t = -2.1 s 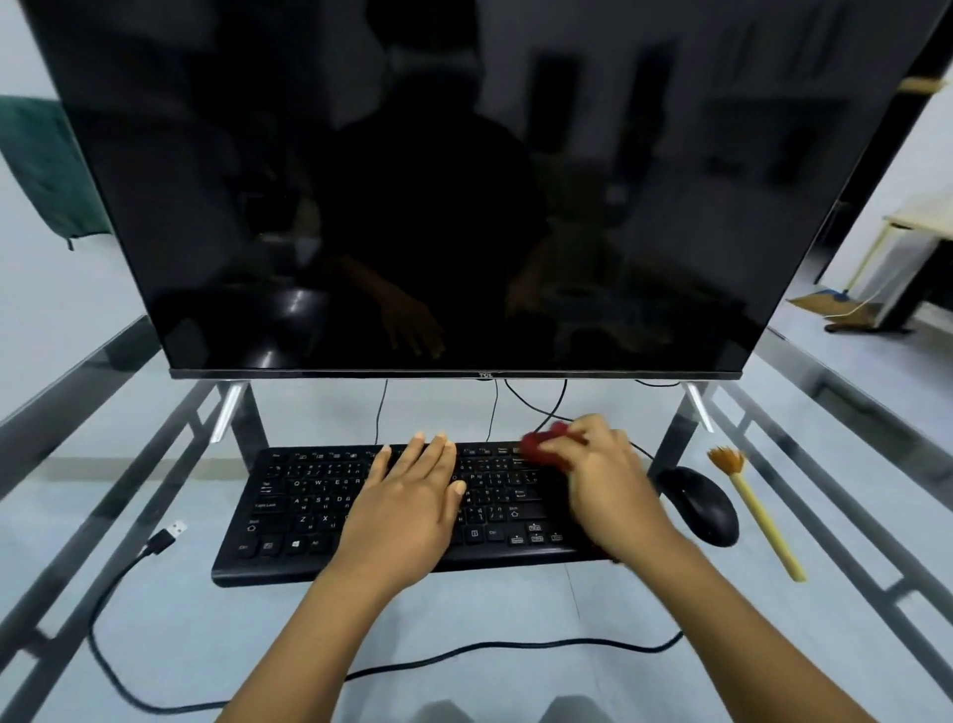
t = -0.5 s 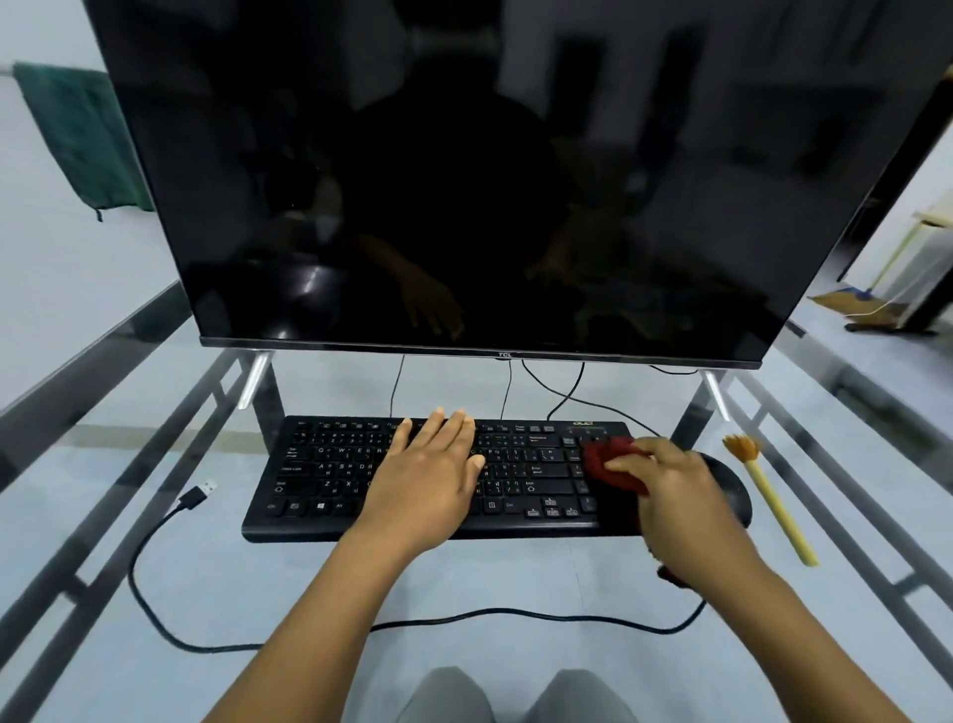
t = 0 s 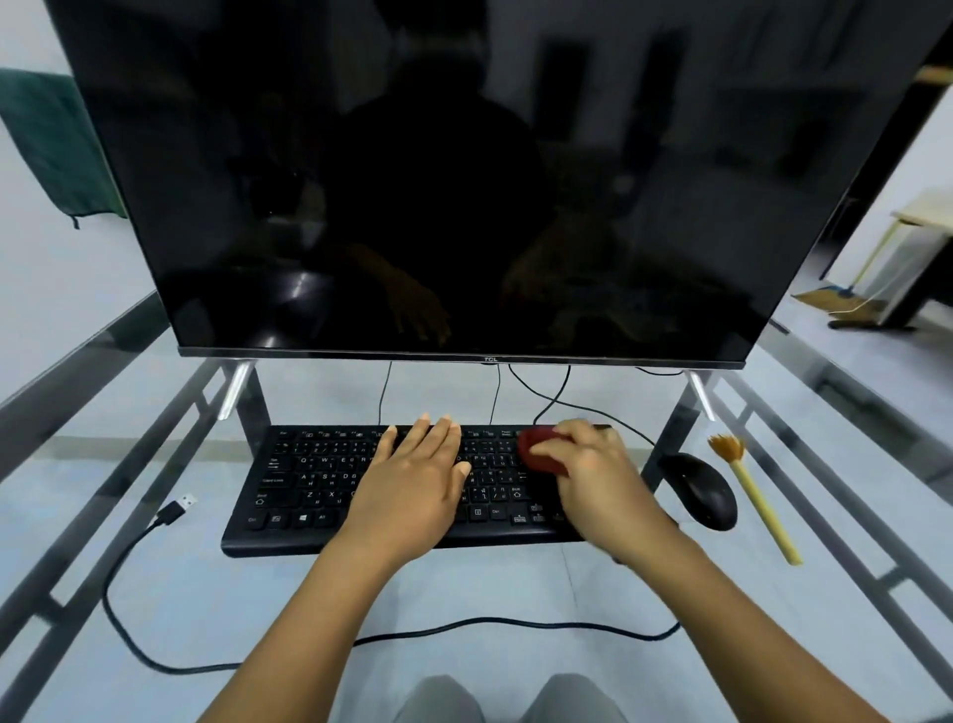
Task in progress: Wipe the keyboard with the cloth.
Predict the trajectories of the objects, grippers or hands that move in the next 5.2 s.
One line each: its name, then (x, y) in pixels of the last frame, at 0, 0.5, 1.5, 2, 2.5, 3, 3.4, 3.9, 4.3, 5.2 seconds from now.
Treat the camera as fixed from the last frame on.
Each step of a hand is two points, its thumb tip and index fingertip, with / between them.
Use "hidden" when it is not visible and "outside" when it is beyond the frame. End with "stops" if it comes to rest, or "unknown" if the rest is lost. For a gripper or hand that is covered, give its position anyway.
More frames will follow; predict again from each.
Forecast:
dark red cloth: (542, 452) (535, 428) (538, 471) (537, 528) (542, 479) (417, 483) (402, 473) (402, 457) (389, 462) (286, 477)
left hand: (464, 456)/(457, 415) (465, 458)/(458, 415) (465, 458)/(458, 413) (466, 458)/(459, 414) (419, 448)/(404, 405) (304, 455)/(279, 419) (322, 451)/(300, 414) (335, 540)/(294, 411) (315, 547)/(271, 415) (313, 549)/(248, 393)
right hand: (576, 469)/(536, 442) (569, 449)/(525, 422) (560, 485)/(522, 456) (563, 536)/(501, 517) (560, 481)/(517, 455) (439, 495)/(394, 468) (414, 464)/(377, 443) (425, 451)/(382, 432) (397, 437)/(361, 422) (303, 476)/(252, 464)

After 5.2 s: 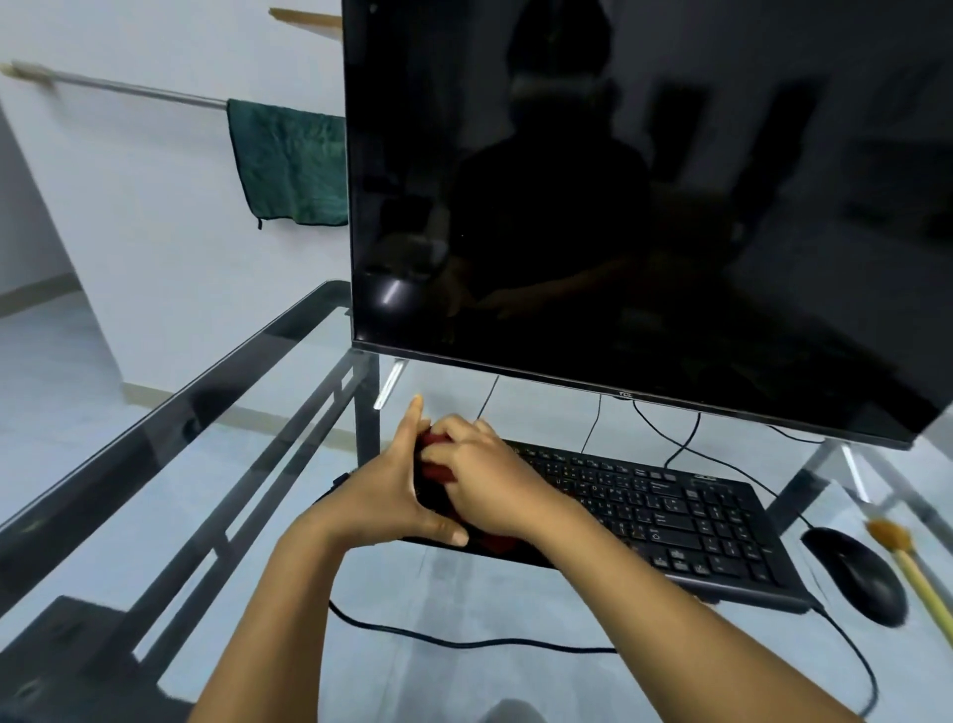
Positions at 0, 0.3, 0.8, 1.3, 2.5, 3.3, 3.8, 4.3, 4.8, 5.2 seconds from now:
dark red cloth: (441, 471) (439, 498) (493, 522) (534, 539) (642, 499) (727, 523) (725, 523) (723, 553) (740, 527) (815, 501)
left hand: (469, 542)/(421, 390) (466, 547)/(424, 396) (467, 560)/(429, 408) (467, 559)/(434, 412) (525, 469)/(516, 418) (587, 505)/(577, 454) (649, 521)/(631, 465) (650, 501)/(643, 460) (658, 455)/(655, 460) (703, 435)/(694, 378)
right hand: (457, 473)/(413, 453) (454, 503)/(404, 492) (509, 517)/(455, 492) (540, 525)/(485, 516) (637, 470)/(612, 441) (720, 496)/(694, 468) (712, 523)/(681, 482) (667, 519)/(639, 475) (716, 468)/(710, 431) (760, 447)/(741, 442)

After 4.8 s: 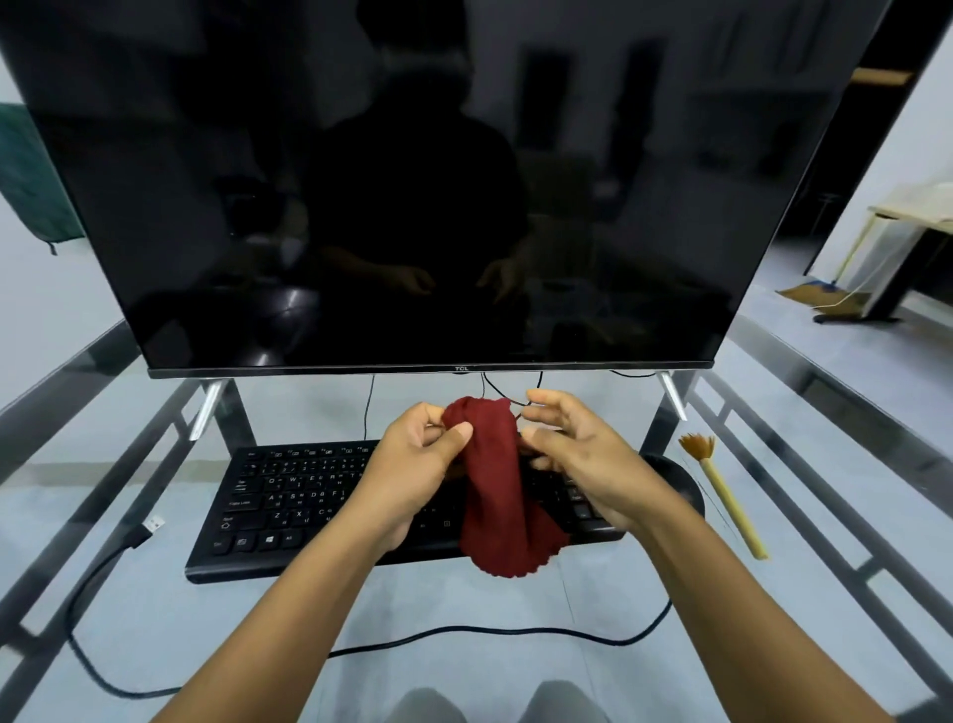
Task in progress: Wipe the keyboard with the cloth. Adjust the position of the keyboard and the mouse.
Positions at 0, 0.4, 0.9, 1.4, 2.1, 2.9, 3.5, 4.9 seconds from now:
dark red cloth: (497, 489) (526, 451) (877, 447) (833, 522) (786, 501) stops
black keyboard: (408, 504) (408, 504) (408, 504) (408, 504) (408, 504) (408, 504) (419, 497) (400, 408)
left hand: (467, 427)/(467, 432) (494, 400)/(483, 345) (803, 397)/(790, 402) (779, 474)/(755, 457) (477, 417)/(449, 379) (172, 519)/(176, 503) (266, 476)/(232, 467) (281, 438)/(250, 440)
right hand: (520, 427)/(520, 392) (550, 399)/(539, 398) (874, 376)/(896, 382) (813, 458)/(829, 468) (524, 410)/(517, 381) (383, 476)/(390, 447) (525, 454)/(564, 437) (503, 441)/(523, 416)

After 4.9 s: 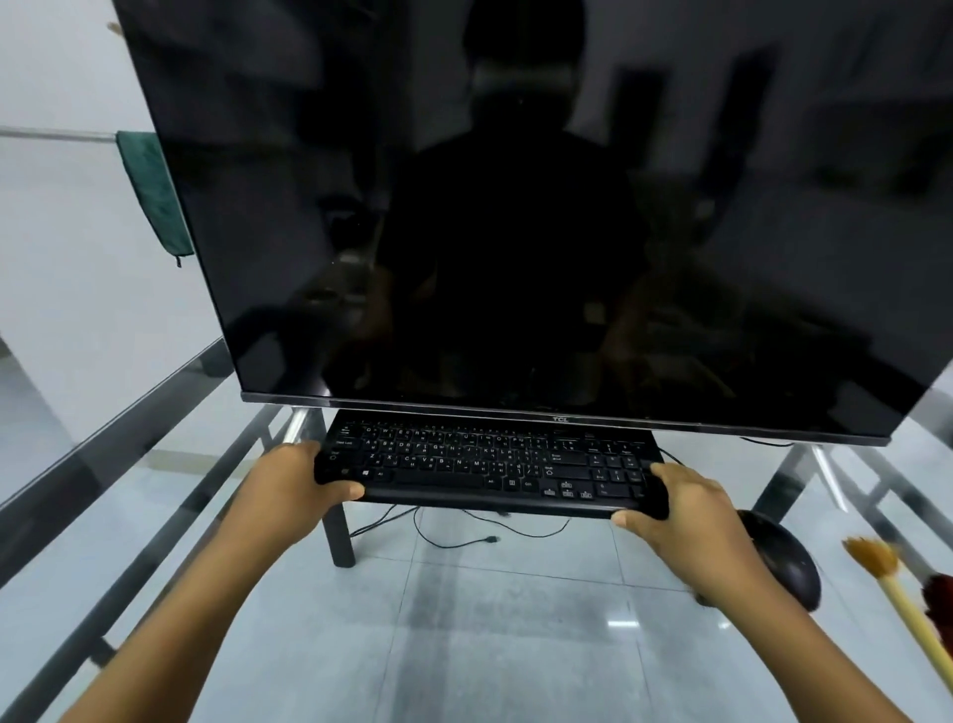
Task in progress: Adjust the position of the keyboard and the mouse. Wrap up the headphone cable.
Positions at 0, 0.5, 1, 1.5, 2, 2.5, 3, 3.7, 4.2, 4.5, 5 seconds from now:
black computer mouse: (779, 559) (779, 559) (755, 535) (766, 475) (775, 468) (794, 492) stops
black USB cable: (450, 684) (450, 684) (450, 684) (450, 684) (450, 684) (450, 684) outside (654, 557) (601, 210) (555, 296) (583, 105)
left hand: (361, 482)/(330, 482) (359, 463)/(337, 467) (500, 477)/(465, 424) (528, 503)/(498, 452) (527, 501)/(500, 453) (322, 550)/(299, 521) (292, 527)/(275, 546) (611, 151)/(624, 261) outside (480, 115)/(527, 118) outside/(647, 14)
right hand: (608, 514)/(632, 484) (600, 498)/(620, 483) (747, 533)/(739, 501) (771, 475)/(777, 469) (781, 474)/(782, 459) (665, 492)/(662, 463) (441, 522)/(449, 475) (641, 175)/(600, 210) (661, 251)/(604, 298) (620, 300)/(587, 335) (717, 100)/(684, 149)

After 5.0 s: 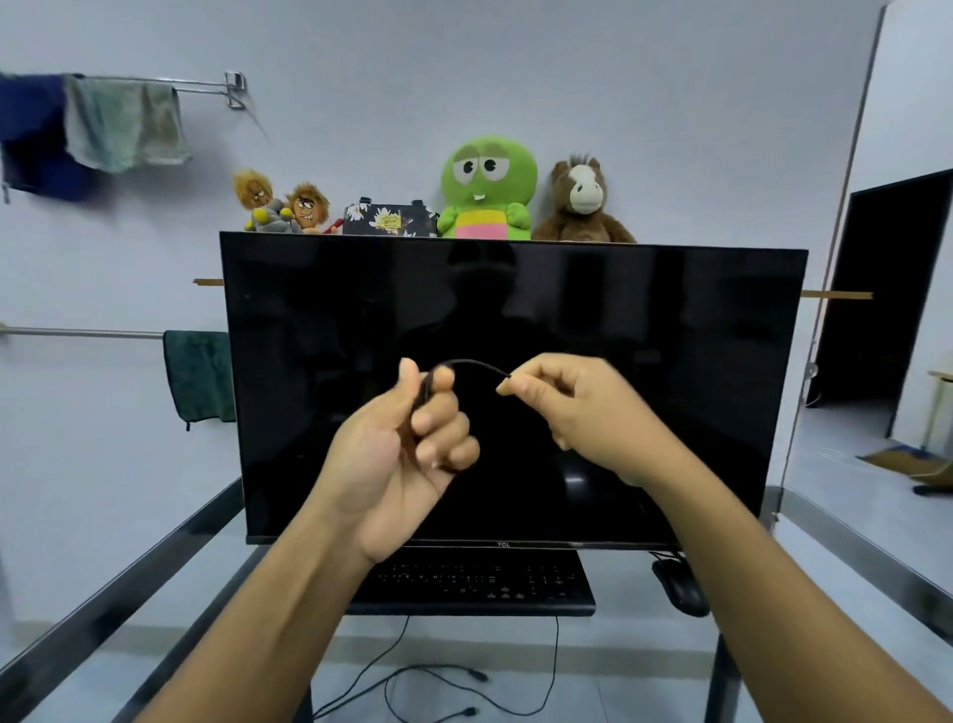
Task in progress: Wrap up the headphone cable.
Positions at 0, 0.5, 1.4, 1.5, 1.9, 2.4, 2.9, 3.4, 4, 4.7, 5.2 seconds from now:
black USB cable: (469, 364) (478, 417) (503, 463) (516, 464) (517, 516) (521, 501) (498, 496) (507, 500) (574, 525) (620, 592) (610, 582)
left hand: (417, 354)/(453, 380) (479, 420)/(486, 452) (488, 413)/(492, 461) (499, 421)/(507, 481) (513, 428)/(534, 495) (534, 461)/(514, 461) (507, 447)/(499, 462) (510, 459)/(500, 468) (561, 485)/(569, 495) (643, 636)/(619, 585) (615, 610)/(611, 577)
right hand: (510, 375)/(502, 392) (471, 461)/(470, 484) (482, 460)/(482, 461) (489, 473)/(495, 468) (506, 456)/(518, 461) (525, 452)/(530, 468) (522, 467)/(501, 489) (531, 455)/(509, 474) (581, 511)/(570, 518) (638, 589)/(640, 594) (638, 590)/(635, 576)

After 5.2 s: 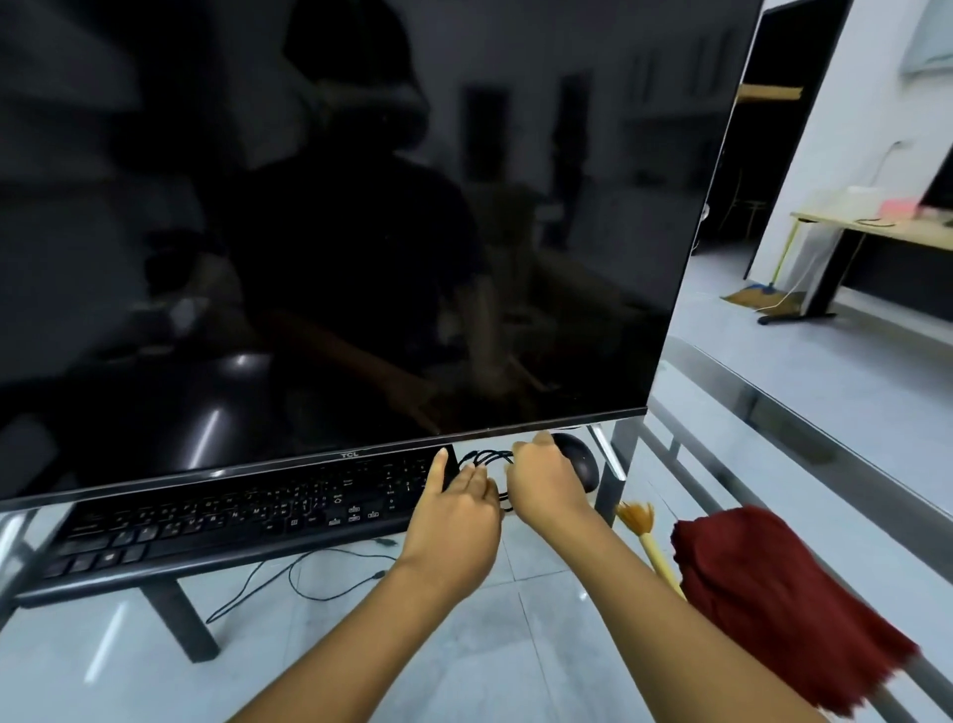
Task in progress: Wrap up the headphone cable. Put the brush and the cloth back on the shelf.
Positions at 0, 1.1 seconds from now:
dark red cloth: (783, 602) (807, 630)
black USB cable: (488, 474) (505, 487)
yellow-handled brush: (657, 555) (680, 566)
left hand: (492, 508)/(490, 467) (672, 584)/(659, 515)
right hand: (522, 474)/(519, 458) (782, 541)/(802, 542)

